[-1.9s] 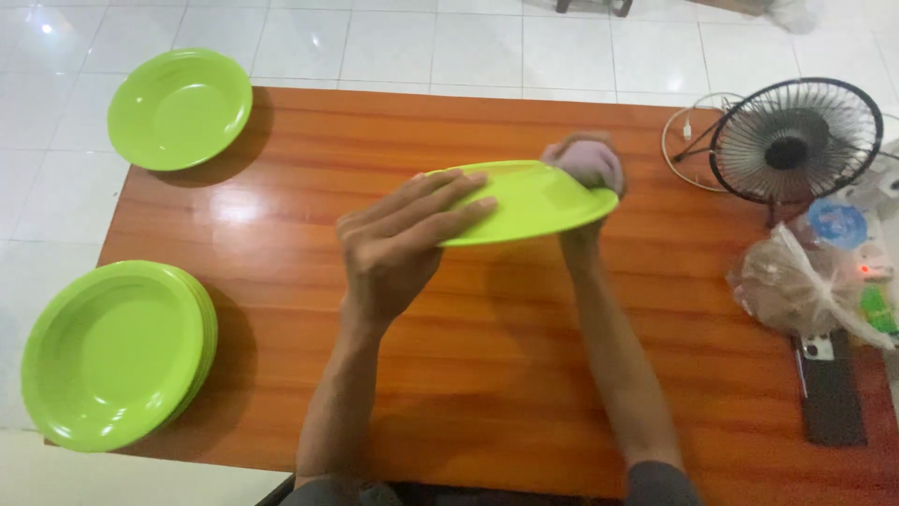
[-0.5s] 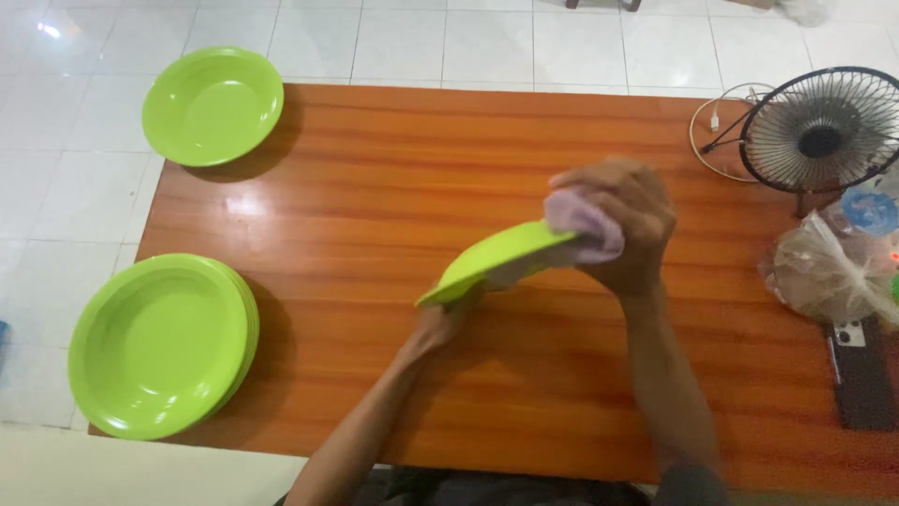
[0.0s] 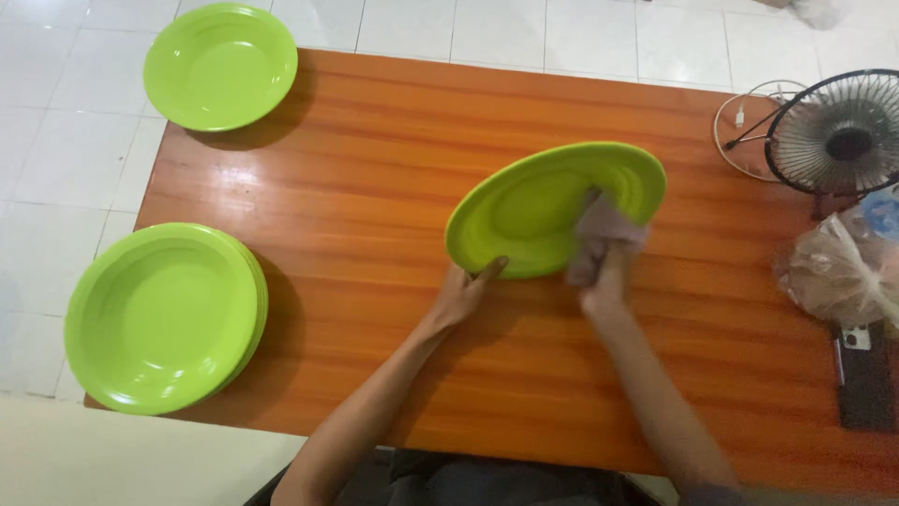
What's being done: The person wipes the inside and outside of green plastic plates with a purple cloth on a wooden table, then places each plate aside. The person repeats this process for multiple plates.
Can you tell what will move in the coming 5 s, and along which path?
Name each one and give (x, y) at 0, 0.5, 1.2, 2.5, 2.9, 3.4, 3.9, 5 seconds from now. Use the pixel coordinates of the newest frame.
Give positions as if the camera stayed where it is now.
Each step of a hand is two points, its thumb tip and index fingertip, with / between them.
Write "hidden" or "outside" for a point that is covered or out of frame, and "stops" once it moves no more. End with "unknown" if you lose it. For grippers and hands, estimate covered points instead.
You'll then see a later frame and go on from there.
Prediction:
green plastic plate: (555, 209) (548, 278) (553, 230) (543, 272) (535, 210) (520, 247) (515, 254) (502, 266)
purple cloth: (604, 236) (648, 268) (615, 249) (660, 278) (575, 264) (623, 218) (487, 290) (506, 193)
left hand: (504, 257)/(506, 245) (487, 269)/(493, 252) (492, 251)/(479, 246) (466, 270)/(471, 280) (486, 267)/(477, 243) (439, 214)/(452, 198) (446, 224)/(448, 209) (460, 240)/(443, 212)
right hand: (594, 233)/(597, 245) (626, 242)/(620, 265) (594, 250)/(601, 254) (599, 260)/(615, 274) (569, 242)/(580, 256) (605, 226)/(648, 180) (472, 343)/(457, 288) (504, 232)/(485, 180)

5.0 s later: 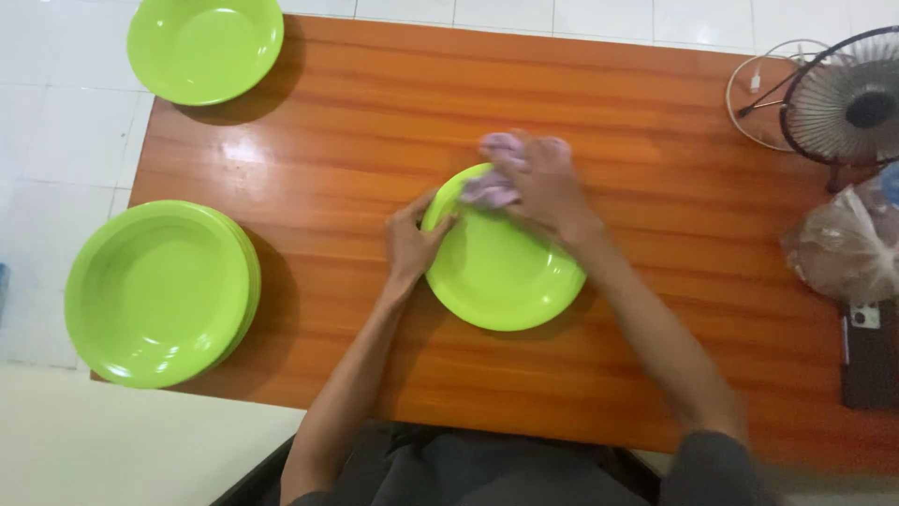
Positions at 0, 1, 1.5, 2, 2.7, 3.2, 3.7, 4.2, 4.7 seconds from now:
green plastic plate: (504, 246) (509, 241) (527, 202) (510, 193) (483, 168) (480, 165) (555, 246) (576, 278) (568, 272)
purple cloth: (511, 170) (480, 299) (493, 252) (471, 243) (516, 208) (481, 236) (589, 156) (533, 222) (550, 217)
left hand: (461, 218)/(446, 188) (457, 207)/(440, 184) (451, 209)/(481, 207) (422, 212)/(443, 214) (432, 201)/(432, 207) (434, 211)/(414, 198) (496, 271)/(492, 260) (511, 288)/(497, 274) (495, 287)/(496, 281)
right hand: (508, 211)/(490, 155) (469, 345)/(455, 283) (471, 289)/(471, 238) (460, 292)/(453, 247) (525, 242)/(498, 207) (490, 265)/(461, 229) (550, 188)/(564, 124) (492, 261)/(501, 222) (516, 217)/(535, 210)

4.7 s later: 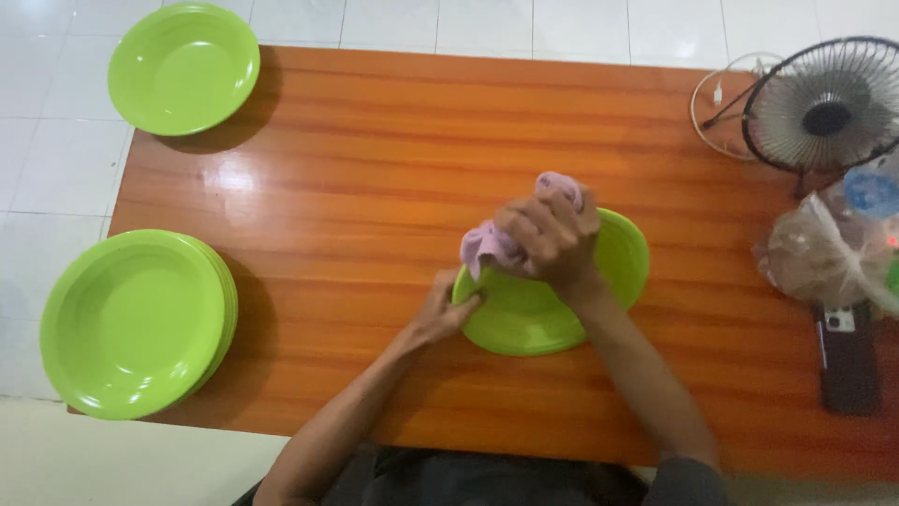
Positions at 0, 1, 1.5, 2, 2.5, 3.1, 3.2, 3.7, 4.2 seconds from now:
green plastic plate: (551, 281) (493, 221) (513, 224) (508, 218) (450, 176) (485, 191) (519, 217) (527, 228) (466, 180)
purple cloth: (520, 228) (550, 176) (446, 232) (520, 177) (464, 194) (439, 235) (442, 236) (570, 147) (549, 165)
left hand: (480, 300)/(481, 294) (433, 253)/(420, 247) (448, 242)/(442, 226) (439, 240)/(444, 237) (396, 212)/(402, 205) (412, 236)/(428, 211) (439, 257)/(450, 221) (482, 279)/(471, 246) (440, 248)/(416, 223)
right hand: (486, 230)/(505, 222) (554, 192)/(595, 117) (458, 265)/(425, 235) (523, 196)/(507, 159) (486, 231)/(486, 209) (445, 286)/(423, 236) (438, 285)/(422, 231) (551, 177)/(568, 124) (545, 188)/(567, 128)

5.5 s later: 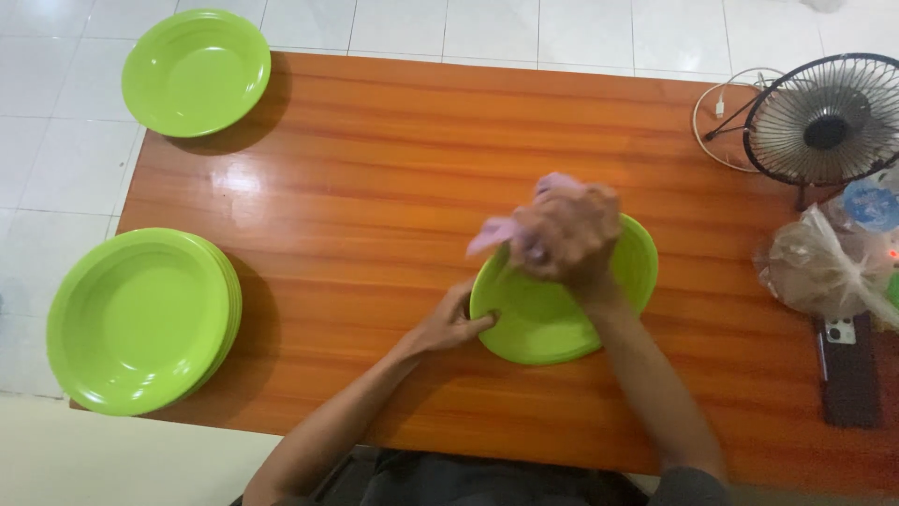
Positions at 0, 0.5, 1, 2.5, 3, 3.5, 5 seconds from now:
green plastic plate: (563, 287) (567, 271) (540, 256) (537, 246) (534, 251) (541, 259) (508, 221)
purple cloth: (531, 224) (516, 213) (532, 197) (457, 237) (495, 197) (540, 206) (528, 180)
left hand: (494, 319)/(502, 300) (499, 313)/(498, 289) (479, 303)/(481, 292) (478, 290)/(475, 265) (476, 299)/(478, 280) (483, 296)/(487, 278) (465, 268)/(463, 261)
right hand: (510, 229)/(521, 226) (497, 239)/(503, 224) (517, 212)/(559, 140) (456, 260)/(438, 232) (485, 230)/(468, 192) (534, 208)/(539, 174) (520, 171)/(541, 128)

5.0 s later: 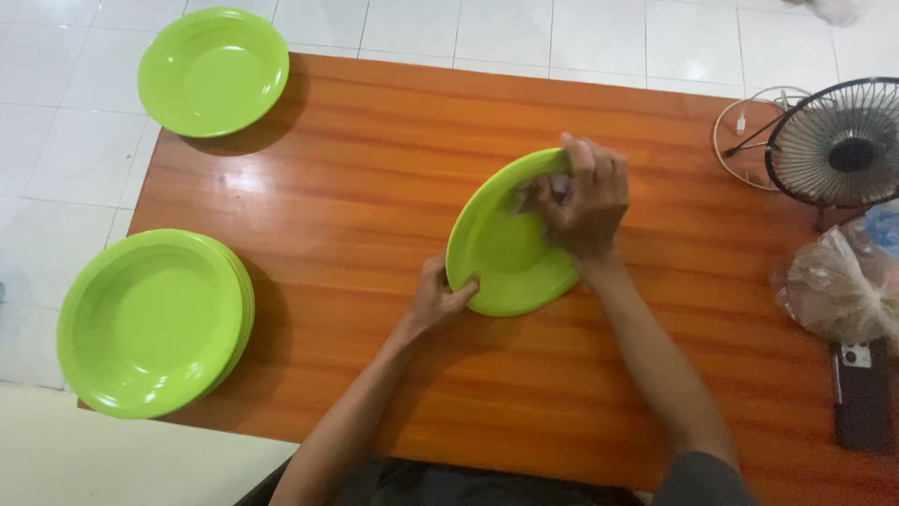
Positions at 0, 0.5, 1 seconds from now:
green plastic plate: (527, 232) (529, 250) (531, 261)
purple cloth: (551, 193) (569, 277) (571, 290)
left hand: (480, 277)/(478, 269) (485, 275)/(477, 264) (483, 257)/(457, 194)
right hand: (543, 183)/(566, 141) (566, 255)/(609, 213) (581, 265)/(612, 224)

